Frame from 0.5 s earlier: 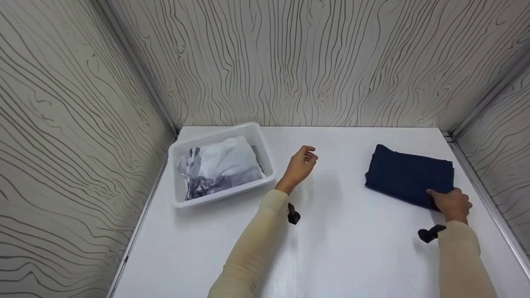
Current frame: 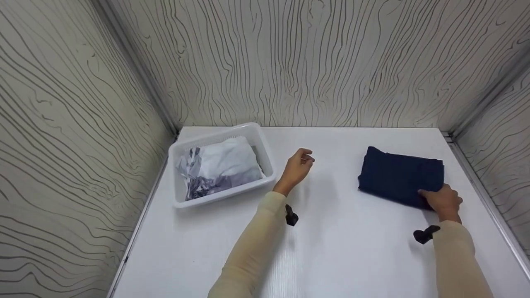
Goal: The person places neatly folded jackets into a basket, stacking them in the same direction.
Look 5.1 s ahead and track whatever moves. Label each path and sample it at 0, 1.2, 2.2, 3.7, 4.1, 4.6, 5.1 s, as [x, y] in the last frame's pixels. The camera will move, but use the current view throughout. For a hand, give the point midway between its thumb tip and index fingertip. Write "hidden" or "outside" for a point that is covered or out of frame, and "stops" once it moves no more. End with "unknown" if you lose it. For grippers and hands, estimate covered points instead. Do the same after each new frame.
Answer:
folded navy jacket: [401, 178] [331, 182] [329, 183] [324, 177] [327, 173] [326, 166] [316, 156]
left hand: [318, 164] [310, 184] [303, 175] [308, 177] [310, 174] [308, 166] [297, 158]
right hand: [438, 196] [364, 189] [363, 181] [352, 179] [356, 175] [356, 168] unknown

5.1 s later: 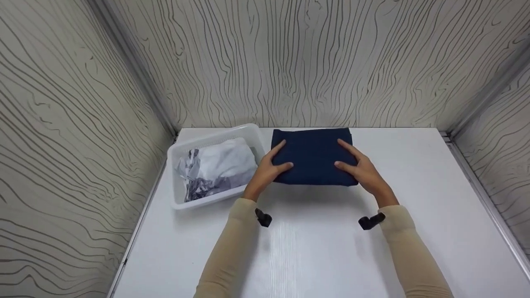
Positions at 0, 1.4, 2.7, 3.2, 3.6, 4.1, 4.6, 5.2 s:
folded navy jacket: [314, 156] [270, 147] [231, 152] [224, 158] [223, 164] stops
left hand: [295, 158] [252, 151] [213, 158] [207, 164] [209, 170] [210, 177] unknown

